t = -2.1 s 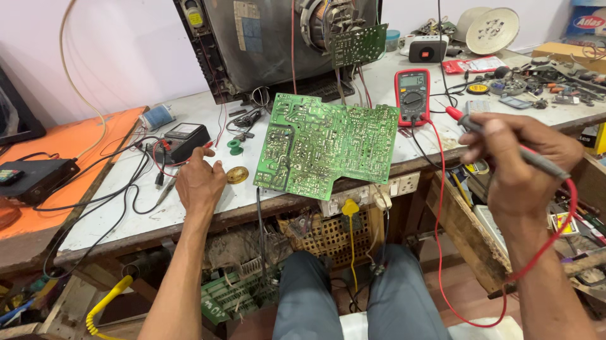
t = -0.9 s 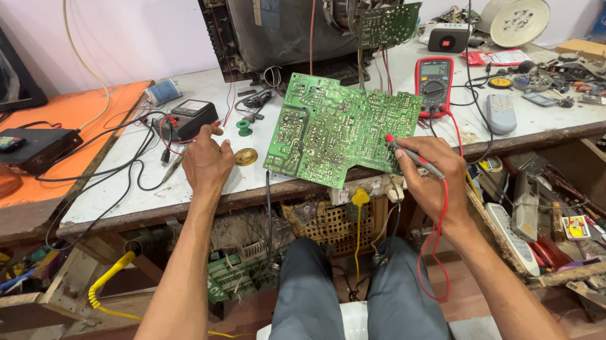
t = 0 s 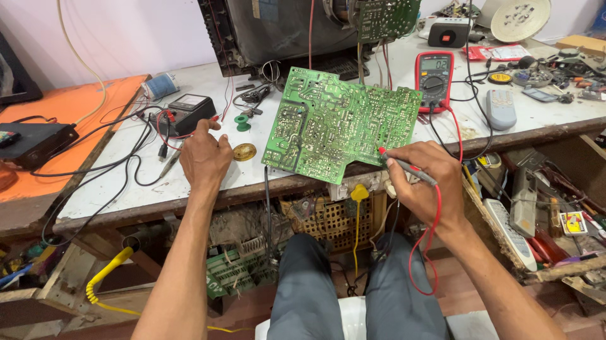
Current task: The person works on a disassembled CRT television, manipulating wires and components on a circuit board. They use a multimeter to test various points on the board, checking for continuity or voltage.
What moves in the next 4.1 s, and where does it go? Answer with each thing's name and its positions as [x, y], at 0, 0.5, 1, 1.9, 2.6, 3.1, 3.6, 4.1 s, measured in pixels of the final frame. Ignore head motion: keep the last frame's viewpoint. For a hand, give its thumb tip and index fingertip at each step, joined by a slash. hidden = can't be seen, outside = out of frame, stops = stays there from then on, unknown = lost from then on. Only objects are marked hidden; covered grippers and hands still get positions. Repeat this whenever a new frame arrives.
red and grey multimeter probe: [408, 166] [401, 174] [398, 177] [425, 152] [400, 194] [464, 163] [459, 147] [432, 170]
right hand: [393, 161]/[391, 152] [387, 168]/[384, 159] [385, 171]/[381, 163] [411, 145]/[409, 135] [387, 197]/[381, 194] [438, 165]/[434, 154] [447, 136]/[446, 129] [424, 168]/[423, 155]

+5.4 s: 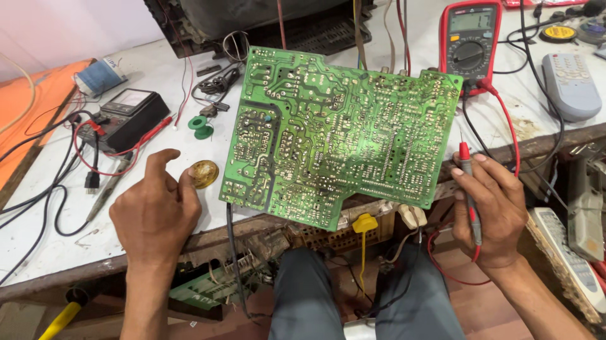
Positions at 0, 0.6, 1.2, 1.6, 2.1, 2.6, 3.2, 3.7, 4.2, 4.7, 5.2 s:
red and grey multimeter probe: [470, 193] [473, 194] [529, 196] [470, 241] [467, 234] [446, 250] [470, 252] [464, 200] [465, 200] [561, 211] [484, 209]
right hand: [462, 185]/[458, 170] [466, 186]/[462, 170] [503, 185]/[506, 160] [446, 220]/[442, 200] [442, 221]/[433, 202] [428, 228]/[422, 210] [447, 230]/[448, 218] [458, 199]/[453, 177] [465, 205]/[456, 177] [530, 190]/[524, 171] [454, 182]/[448, 172]

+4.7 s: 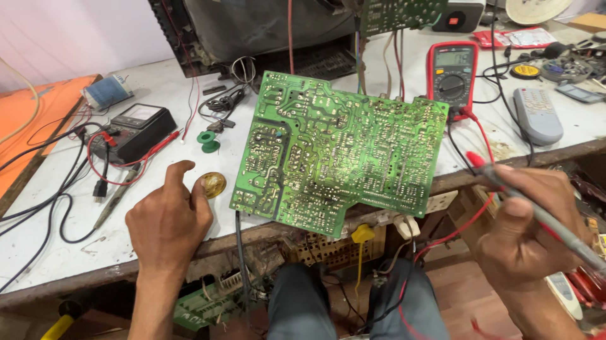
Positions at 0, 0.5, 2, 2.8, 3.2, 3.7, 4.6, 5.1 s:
red and grey multimeter probe: [533, 212] [469, 209] [448, 206] [446, 202] [445, 202] [436, 200] stops
right hand: [506, 193]/[502, 178] [443, 185]/[438, 177] [423, 185]/[424, 172] [420, 186]/[421, 170] [420, 187]/[419, 169] [414, 188]/[414, 170] stops

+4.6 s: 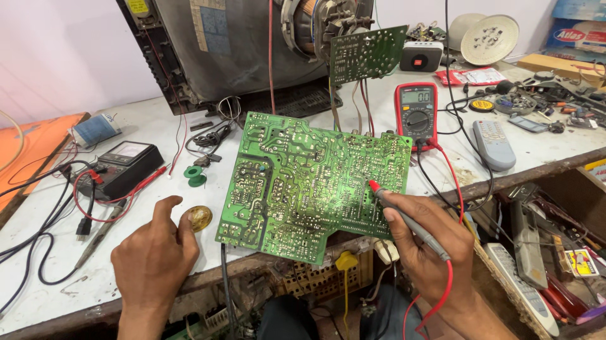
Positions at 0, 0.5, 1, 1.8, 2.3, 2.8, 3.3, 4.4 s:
red and grey multimeter probe: [409, 221] [407, 220] [406, 221] [403, 216] [413, 200] [415, 208] [410, 205] [409, 207]
right hand: [388, 210]/[388, 192] [387, 210]/[386, 194] [386, 212]/[385, 192] [383, 209]/[384, 188] [392, 189]/[392, 171] [394, 190]/[395, 174] [388, 193]/[389, 176] [386, 194]/[387, 179]

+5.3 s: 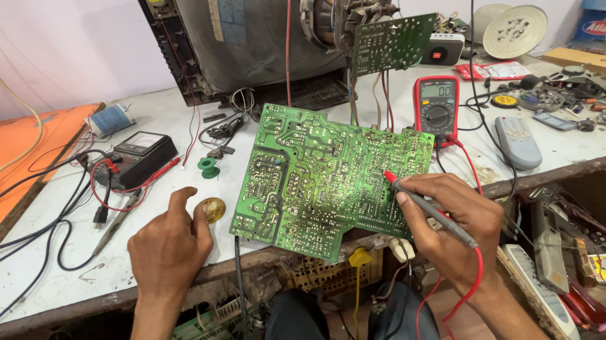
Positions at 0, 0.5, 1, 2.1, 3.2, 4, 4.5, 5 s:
right hand: [405, 194]/[405, 182] [402, 196]/[402, 184] [400, 196]/[400, 182] [399, 196]/[400, 184] stops

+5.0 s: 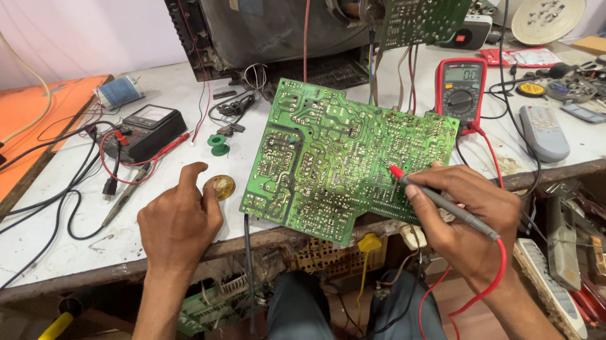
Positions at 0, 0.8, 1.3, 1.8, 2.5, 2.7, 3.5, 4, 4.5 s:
red and grey multimeter probe: [444, 203] [454, 208] [454, 211] [455, 214] [451, 217] [449, 219] [435, 226] stops
right hand: [412, 184]/[413, 174] [421, 188]/[415, 182] [420, 188]/[416, 185] [423, 190]/[418, 188] [417, 195]/[413, 193] [413, 195]/[411, 193] [400, 202]/[398, 197] stops

